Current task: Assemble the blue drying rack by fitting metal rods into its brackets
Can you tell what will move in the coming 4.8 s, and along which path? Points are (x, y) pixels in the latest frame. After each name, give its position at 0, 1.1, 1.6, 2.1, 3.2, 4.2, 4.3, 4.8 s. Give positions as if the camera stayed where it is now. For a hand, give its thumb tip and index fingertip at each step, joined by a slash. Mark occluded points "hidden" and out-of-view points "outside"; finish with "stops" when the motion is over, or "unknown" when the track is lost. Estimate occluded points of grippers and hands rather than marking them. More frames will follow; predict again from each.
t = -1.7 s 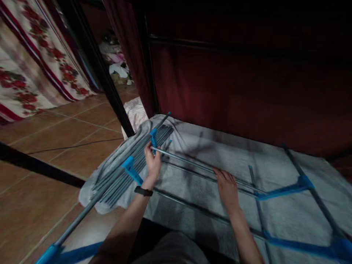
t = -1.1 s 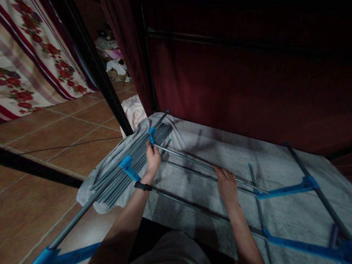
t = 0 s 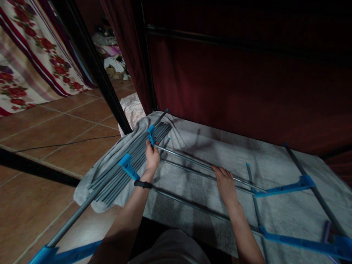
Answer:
left hand: (157, 145)/(155, 141) (158, 143)/(156, 141) (159, 149)/(157, 147) (159, 149)/(157, 148) (159, 154)/(158, 149) (159, 156)/(159, 151) stops
right hand: (219, 176)/(212, 168) (202, 170)/(199, 158) (157, 151)/(158, 148) (154, 150)/(155, 149) (158, 156)/(157, 155) (165, 159)/(167, 159) stops

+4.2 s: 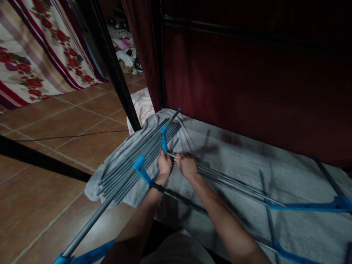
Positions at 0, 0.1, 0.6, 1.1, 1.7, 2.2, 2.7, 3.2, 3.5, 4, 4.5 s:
gray metal rod: (220, 177) (220, 177) (221, 177) (217, 175) (214, 173) (214, 173) (216, 174) (220, 175) (217, 173) stops
drying rack frame with blue brackets: (208, 216) (208, 216) (207, 214) (204, 211) (200, 208) (206, 211) (203, 210) (210, 212) (206, 209) (211, 208) (208, 207)
right hand: (176, 160)/(177, 160) (176, 159)/(176, 160) (175, 159)/(176, 159) (202, 171)/(199, 163) (268, 200)/(256, 189) (270, 206)/(271, 195) unknown

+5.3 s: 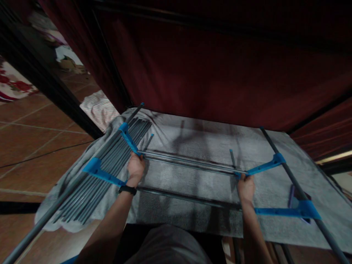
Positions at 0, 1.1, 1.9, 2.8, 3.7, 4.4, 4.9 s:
left hand: (141, 157)/(135, 155) (140, 157)/(135, 156) (155, 167)/(161, 161) (160, 165)/(165, 162) (157, 164)/(162, 158) (162, 158)/(161, 157) (163, 157)/(162, 156)
right hand: (243, 174)/(244, 175) (242, 175)/(243, 176) (237, 179)/(238, 178) (222, 176)/(220, 172) (225, 176)/(224, 172) (223, 168)/(223, 169) (223, 169)/(222, 168)

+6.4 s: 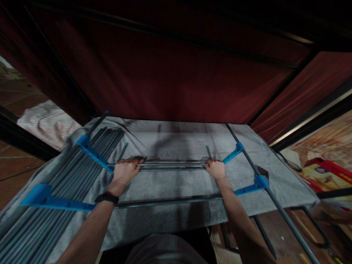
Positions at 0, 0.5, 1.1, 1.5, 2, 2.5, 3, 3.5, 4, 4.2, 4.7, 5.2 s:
left hand: (140, 162)/(137, 165) (139, 163)/(138, 164) (146, 174)/(148, 171) (142, 172)/(141, 172) (142, 172)/(142, 173) (143, 179)/(146, 173) (144, 167)/(146, 163) (144, 166)/(147, 164) (145, 167)/(146, 164) (145, 167)/(147, 164) (144, 168)/(143, 167) (144, 168)/(142, 167)
right hand: (207, 165)/(207, 164) (205, 173)/(202, 171) (202, 170)/(202, 170) (201, 171)/(203, 171) (202, 171)/(203, 170) (213, 174)/(211, 170) (220, 167)/(222, 162) (220, 167)/(221, 164) (220, 167)/(221, 163) (220, 167)/(221, 163) (219, 167)/(221, 170) (219, 167)/(221, 169)

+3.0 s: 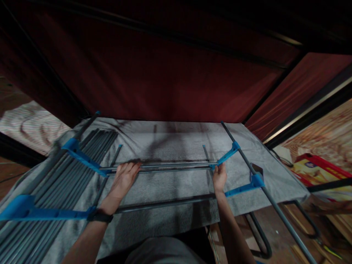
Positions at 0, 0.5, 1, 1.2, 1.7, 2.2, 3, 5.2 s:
right hand: (216, 167)/(218, 162) (217, 167)/(217, 163) (217, 167)/(217, 162) (216, 167)/(217, 163) (215, 166)/(218, 170) (216, 166)/(218, 169) (201, 172)/(201, 171) (191, 177)/(191, 176)

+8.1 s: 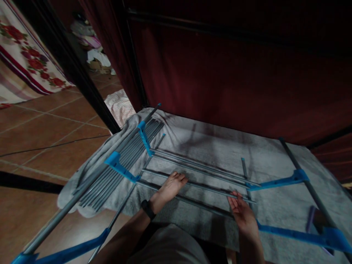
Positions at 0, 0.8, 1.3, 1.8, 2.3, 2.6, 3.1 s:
gray metal rod: (195, 185) (199, 183) (202, 184) (203, 183) (201, 184) (199, 183) (195, 179)
left hand: (183, 184)/(186, 185) (182, 183)/(189, 181) (181, 181)/(185, 180) (168, 174)/(171, 172) (157, 173)/(160, 169) (154, 170)/(156, 167) (152, 164)/(147, 161)
right hand: (237, 198)/(239, 196) (232, 196)/(233, 193) (236, 195)/(237, 193) (238, 195)/(239, 195) (242, 198)/(242, 195) (246, 201)/(247, 199) (248, 197)/(251, 201)

